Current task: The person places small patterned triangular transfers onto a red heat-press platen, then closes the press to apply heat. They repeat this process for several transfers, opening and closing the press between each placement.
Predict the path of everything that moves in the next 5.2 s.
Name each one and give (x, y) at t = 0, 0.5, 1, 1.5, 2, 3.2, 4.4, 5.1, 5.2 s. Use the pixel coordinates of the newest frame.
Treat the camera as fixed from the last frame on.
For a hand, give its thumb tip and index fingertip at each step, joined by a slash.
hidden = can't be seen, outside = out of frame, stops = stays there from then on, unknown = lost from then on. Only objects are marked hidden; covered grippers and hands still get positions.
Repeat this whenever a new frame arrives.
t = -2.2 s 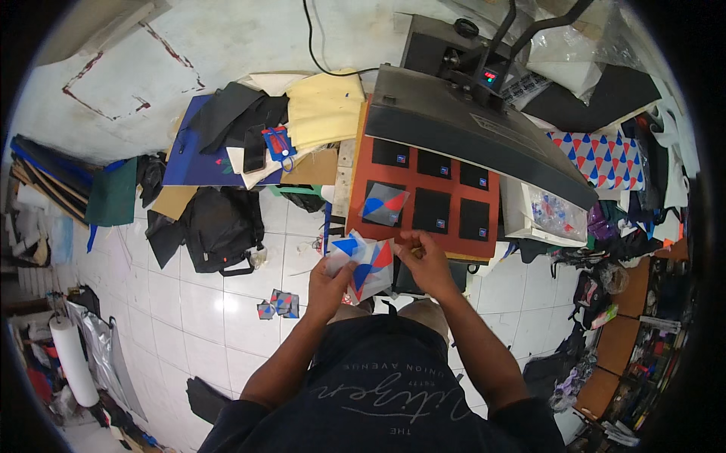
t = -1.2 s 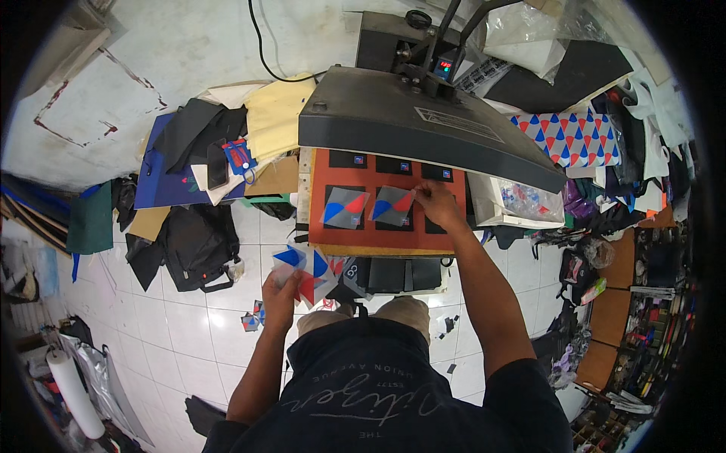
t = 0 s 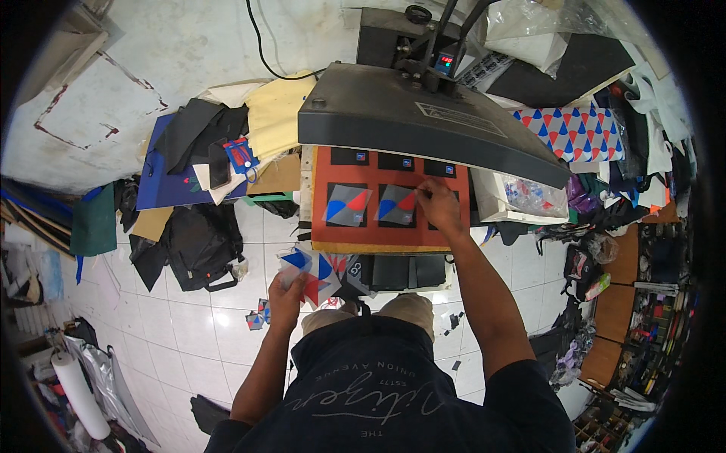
stack of red and blue transfer films: (307, 274) (311, 274) (310, 276) (311, 276) (312, 277) (338, 262) (351, 284) stops
left hand: (304, 276)/(303, 271) (305, 276)/(305, 273) (305, 277)/(305, 274) (305, 278)/(305, 274) (306, 279)/(305, 275) (332, 266)/(328, 256) (360, 290)/(354, 288) (353, 289)/(348, 284) (353, 289)/(348, 284)
right hand: (419, 191)/(423, 188) (420, 192)/(423, 189) (420, 192)/(424, 189) (419, 192)/(423, 189) (419, 190)/(425, 187) (362, 277)/(363, 273) (448, 194)/(449, 189) (447, 201)/(449, 193) (447, 201)/(450, 193)

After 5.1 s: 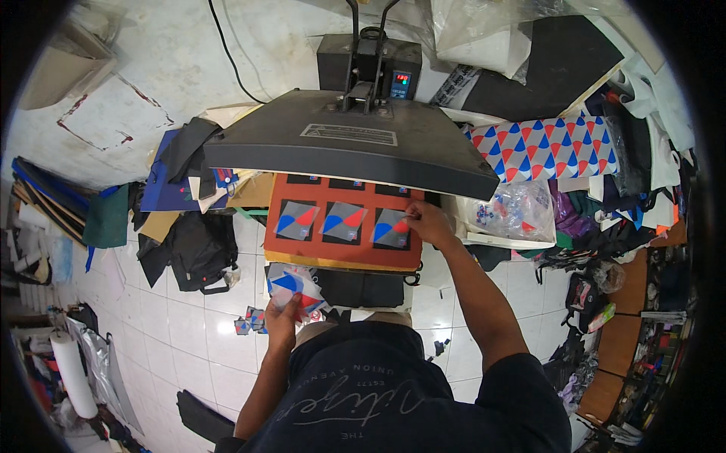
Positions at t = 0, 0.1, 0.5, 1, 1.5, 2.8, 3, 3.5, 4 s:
stack of red and blue transfer films: (295, 289) (293, 290) (295, 291) (296, 293) (296, 292) (315, 284) (320, 280) (317, 285) (317, 288)
left hand: (297, 297)/(295, 293) (297, 297)/(295, 293) (298, 298)/(296, 293) (300, 298)/(297, 296) (300, 299)/(299, 295) (318, 290)/(315, 281) (324, 287)/(323, 278) (312, 288)/(313, 281) (313, 291)/(313, 285)
right hand: (406, 221)/(410, 214) (406, 221)/(411, 214) (406, 222)/(413, 210) (407, 222)/(417, 211) (407, 221)/(418, 211) (351, 289)/(360, 273) (337, 295)/(344, 283) (401, 247)/(404, 235) (399, 246)/(412, 221)

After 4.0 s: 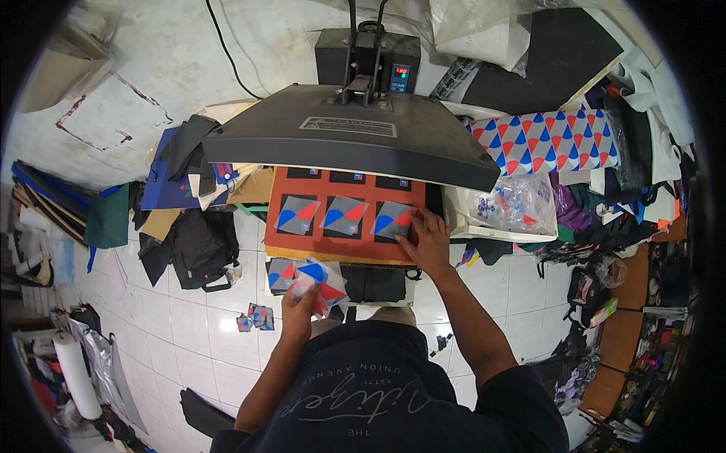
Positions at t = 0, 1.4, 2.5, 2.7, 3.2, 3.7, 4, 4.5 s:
stack of red and blue transfer films: (319, 283) (315, 286) (355, 303) (355, 304) (348, 298) (357, 293) (359, 292) (338, 295)
left hand: (315, 286)/(315, 280) (313, 287)/(313, 282) (351, 306)/(353, 301) (351, 306)/(352, 300) (341, 301)/(343, 298) (354, 299)/(352, 292) (354, 298)/(351, 292) (335, 300)/(335, 295)
right hand: (401, 239)/(413, 215) (404, 241)/(417, 214) (383, 315)/(384, 302) (381, 312)/(386, 300) (376, 304)/(380, 292) (378, 303)/(386, 286) (375, 296)/(382, 281) (359, 228)/(366, 214)

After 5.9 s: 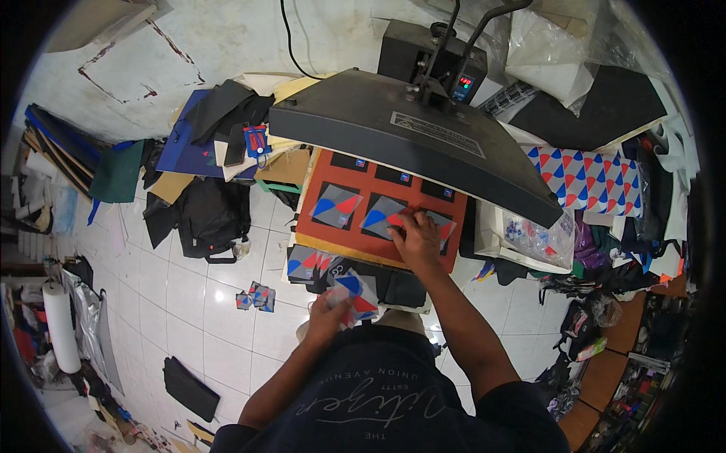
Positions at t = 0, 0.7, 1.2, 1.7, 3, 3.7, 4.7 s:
stack of red and blue transfer films: (354, 296) (354, 295) (354, 293) (359, 286) (314, 264) (268, 272) (277, 285)
red and blue transfer film: hidden hidden hidden hidden (319, 242) (360, 154) (361, 159)
left hand: (350, 300)/(349, 294) (349, 299)/(349, 294) (350, 298)/(348, 291) (356, 294)/(355, 286) (307, 265)/(311, 256) (264, 274)/(268, 268) (274, 288)/(275, 280)
right hand: (392, 234)/(401, 217) (398, 231)/(405, 219) (425, 242)/(430, 234) (382, 298)/(393, 284) (348, 250)/(353, 247) (394, 141)/(401, 136) (392, 143)/(403, 131)

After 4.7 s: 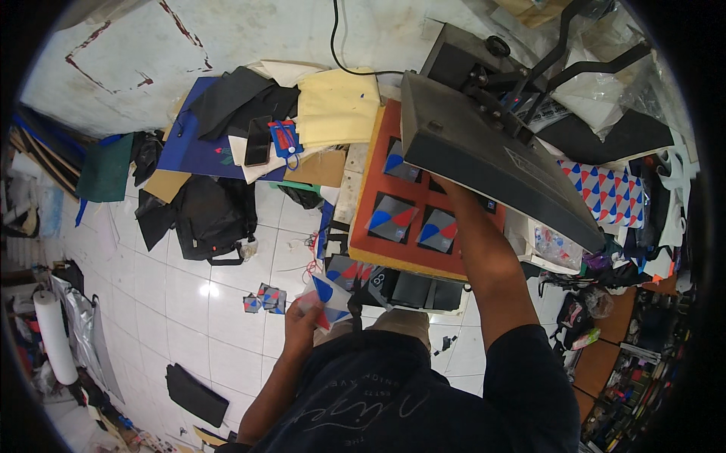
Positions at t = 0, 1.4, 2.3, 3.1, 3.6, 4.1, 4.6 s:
stack of red and blue transfer films: (323, 301) (323, 305) (324, 307) (354, 289) (374, 285) (379, 284) (389, 312)
red and blue transfer film: hidden hidden hidden hidden (396, 285) (409, 285) (416, 326)
left hand: (321, 305)/(318, 295) (320, 307)/(318, 299) (322, 310)/(319, 301) (349, 295)/(347, 286) (376, 289)/(376, 279) (382, 291)/(382, 280) (392, 316)/(389, 306)
right hand: (432, 149)/(442, 137) (427, 148)/(441, 131) (423, 145)/(437, 126) (368, 302)/(377, 283) (400, 294)/(405, 286) (429, 283)/(427, 278) (420, 308)/(418, 295)

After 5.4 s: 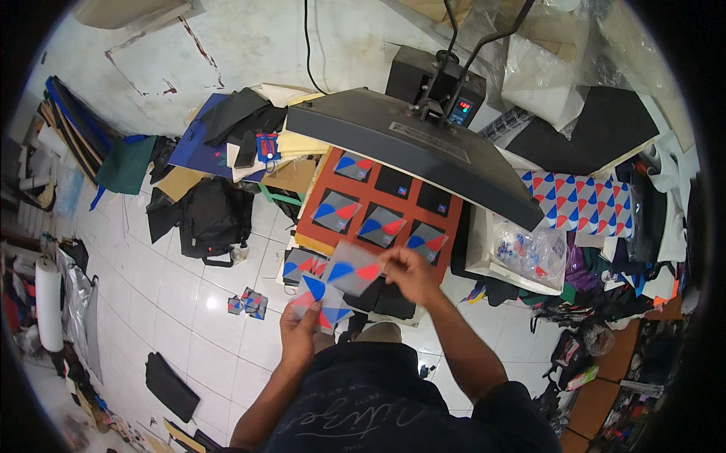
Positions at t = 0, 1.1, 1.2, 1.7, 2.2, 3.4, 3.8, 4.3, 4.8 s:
stack of red and blue transfer films: (319, 301) (295, 327) (297, 326) stops
red and blue transfer film: (353, 270) (395, 186) stops
left hand: (317, 305)/(316, 299) (296, 327)/(293, 322) stops
right hand: (383, 262)/(382, 259) (425, 167)/(431, 163) (425, 168)/(431, 164) (424, 169)/(430, 164) (424, 168)/(430, 163) (423, 169)/(430, 164) stops

